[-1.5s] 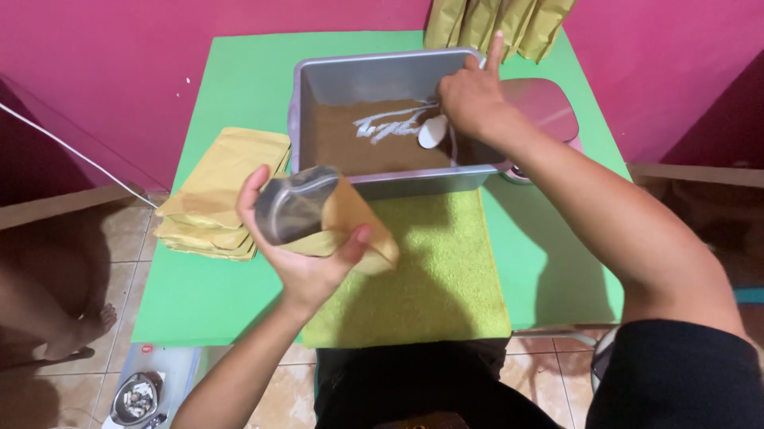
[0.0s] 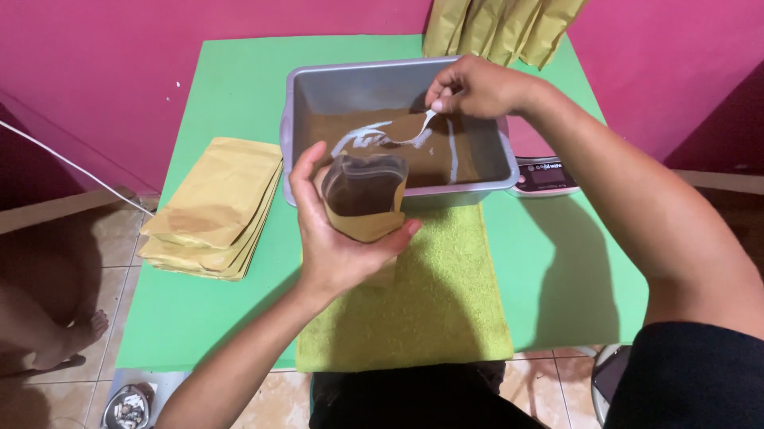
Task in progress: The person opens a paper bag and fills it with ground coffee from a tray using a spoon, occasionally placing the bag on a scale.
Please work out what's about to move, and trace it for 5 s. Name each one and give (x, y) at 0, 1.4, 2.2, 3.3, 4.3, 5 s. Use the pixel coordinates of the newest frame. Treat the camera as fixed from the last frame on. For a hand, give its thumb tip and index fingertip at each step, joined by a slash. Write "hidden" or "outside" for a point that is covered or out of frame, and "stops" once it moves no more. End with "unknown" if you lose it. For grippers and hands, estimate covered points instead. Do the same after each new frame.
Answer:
open kraft paper pouch: (365, 214) (375, 225) (367, 224) (418, 242) (428, 282) (430, 287)
white plastic spoon: (425, 123) (502, 113) (457, 159) stops
left hand: (412, 225)/(320, 147) (419, 261)/(330, 169) (344, 272)/(346, 231) (404, 310)/(411, 252) (399, 262)/(404, 234) (403, 261)/(400, 229)
right hand: (433, 109)/(428, 110) (512, 96)/(511, 102) (413, 261)/(403, 243) (420, 304)/(408, 230) (442, 256)/(415, 227) (436, 252)/(420, 223)

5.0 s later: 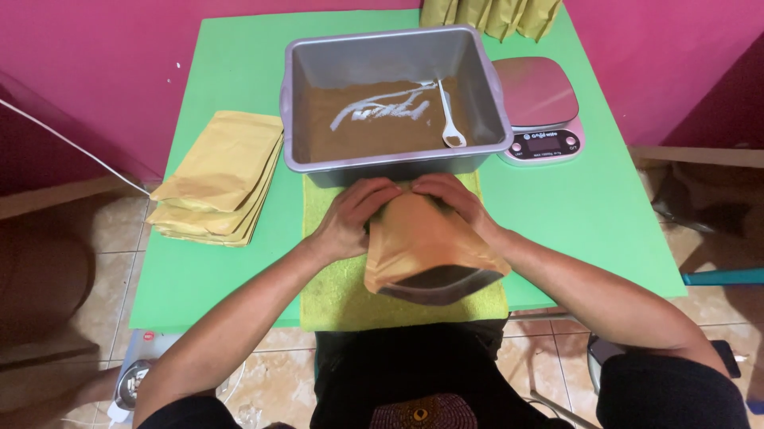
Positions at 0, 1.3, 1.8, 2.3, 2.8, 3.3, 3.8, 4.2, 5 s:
open kraft paper pouch: (426, 248) (408, 191) (409, 187) (410, 190) (402, 192) (414, 187) (413, 185) (424, 167) (339, 152)
white plastic spoon: (448, 116) (448, 116) (448, 116) hidden hidden hidden (450, 115) (448, 125) (407, 87)
left hand: (400, 223)/(396, 192) (402, 237)/(396, 194) (403, 253)/(398, 199) (402, 264)/(396, 194) (373, 224)/(371, 230) (377, 218)/(365, 227) (439, 258)/(329, 174) (483, 193)/(346, 158) (390, 190)/(285, 113)
right hand: (431, 212)/(416, 187) (411, 232)/(423, 192) (434, 243)/(421, 175) (505, 208)/(505, 203) (448, 232)/(433, 203) (436, 215)/(443, 215) (484, 107)/(471, 106) (445, 115)/(446, 116) (421, 88)/(424, 98)

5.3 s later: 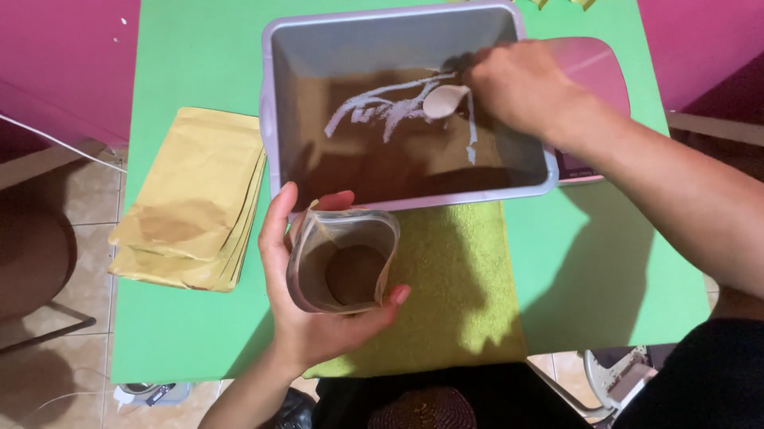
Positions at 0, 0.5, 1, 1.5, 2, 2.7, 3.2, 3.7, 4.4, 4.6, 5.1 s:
open kraft paper pouch: (344, 260) (346, 269) (352, 267) (370, 260) (371, 259) (394, 254) (394, 256) (403, 394) (319, 302) (324, 280) (321, 256)
white plastic spoon: (460, 93) (428, 127) (465, 99) (467, 110) (470, 113) (469, 119) (445, 155) (468, 97) (405, 135) (443, 77) (378, 83)
left hand: (402, 294)/(292, 190) (402, 292)/(294, 206) (406, 283)/(319, 198) (418, 275)/(336, 194) (421, 273)/(337, 192) (439, 265)/(366, 181) (440, 268)/(356, 183) (435, 395)/(365, 336) (383, 312)/(289, 239) (385, 293)/(289, 216) (377, 287)/(309, 197)
right hand: (463, 100)/(474, 103) (435, 144)/(419, 139) (479, 100)/(469, 95) (476, 93)/(490, 105) (485, 115)/(493, 112) (494, 130)/(487, 130) (480, 178)/(460, 162) (501, 95)/(485, 92) (428, 132)/(413, 132) (452, 72)/(457, 81) (393, 78)/(404, 95)

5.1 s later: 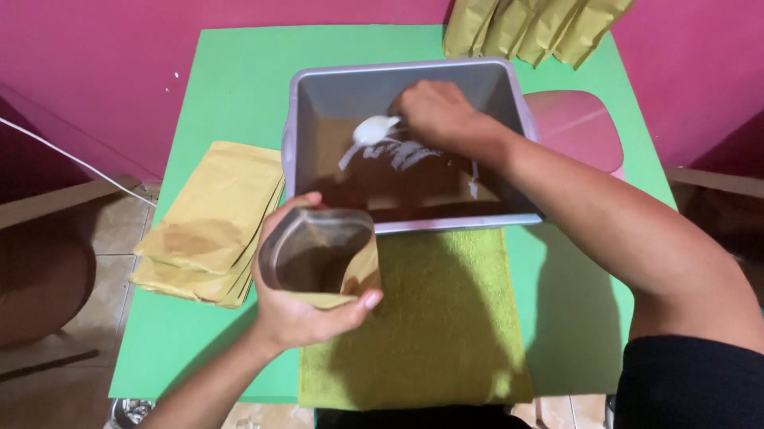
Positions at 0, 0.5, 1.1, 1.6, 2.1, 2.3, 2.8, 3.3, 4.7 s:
open kraft paper pouch: (320, 256) (318, 275) (304, 268) (306, 272) (305, 280) (305, 282) (302, 278) (307, 286) (309, 291)
white plastic spoon: (387, 125) (351, 130) (366, 140) (356, 110) (419, 109) (421, 132) (346, 117) (353, 122) (419, 149)
left hand: (372, 294)/(314, 205) (363, 309)/(310, 209) (348, 301)/(299, 206) (350, 306)/(299, 209) (354, 312)/(301, 215) (351, 317)/(301, 217) (340, 309)/(290, 213) (343, 316)/(297, 223) (339, 315)/(298, 223)
right hand: (400, 120)/(410, 136) (380, 123)/(366, 124) (390, 131)/(378, 142) (393, 128)/(371, 127) (456, 124)/(438, 135) (457, 139)/(452, 147) (367, 111)/(371, 122) (382, 129)/(381, 128) (434, 161)/(445, 150)

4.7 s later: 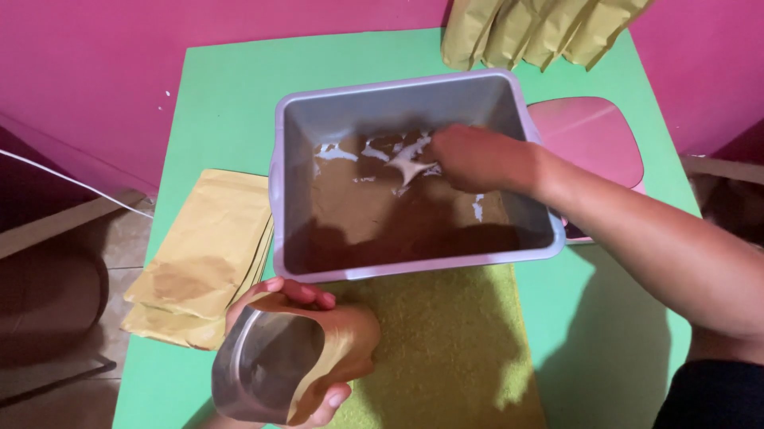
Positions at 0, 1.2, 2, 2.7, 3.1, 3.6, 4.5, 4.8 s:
open kraft paper pouch: (292, 357) (368, 312) (380, 313) outside outside (313, 373) (351, 339) (359, 335)
white plastic spoon: (418, 168) (439, 151) (452, 245) (476, 167) (435, 175) (404, 197) (444, 163) (453, 152)
left hand: (326, 384)/(280, 278) (408, 331)/(349, 236) (429, 328)/(352, 239) outside/(335, 388) (397, 409)/(261, 388) (380, 375)/(230, 306) (407, 340)/(275, 265) (413, 339)/(283, 263)
right hand: (434, 181)/(446, 168) (469, 145)/(444, 146) (484, 227)/(448, 238) (498, 148)/(498, 149) (453, 159)/(454, 155) (419, 183)/(403, 184) (474, 142)/(460, 146) (484, 135)/(470, 136)

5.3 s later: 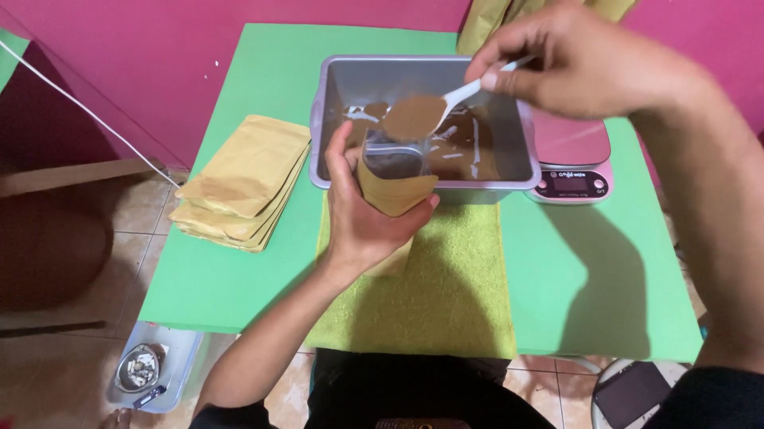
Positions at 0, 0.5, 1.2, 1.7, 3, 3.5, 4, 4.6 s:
open kraft paper pouch: (395, 191) (399, 200) (370, 224) (372, 224) (462, 193) (424, 226) (428, 201) (423, 222)
white plastic spoon: (454, 98) (424, 150) (492, 136) (499, 192) stops
left hand: (434, 196)/(346, 120) (437, 208)/(349, 128) (413, 255)/(330, 187) (363, 283)/(360, 222) (393, 253)/(392, 252) (382, 264)/(377, 263) (380, 261)/(375, 258) (383, 271)/(379, 270)
right hand: (484, 82)/(468, 83) (449, 132)/(436, 131) (526, 127)/(511, 128) (441, 243)/(442, 213) (460, 248)/(460, 252) (446, 265)/(448, 263) (445, 258)/(445, 259) (441, 270)/(448, 267)

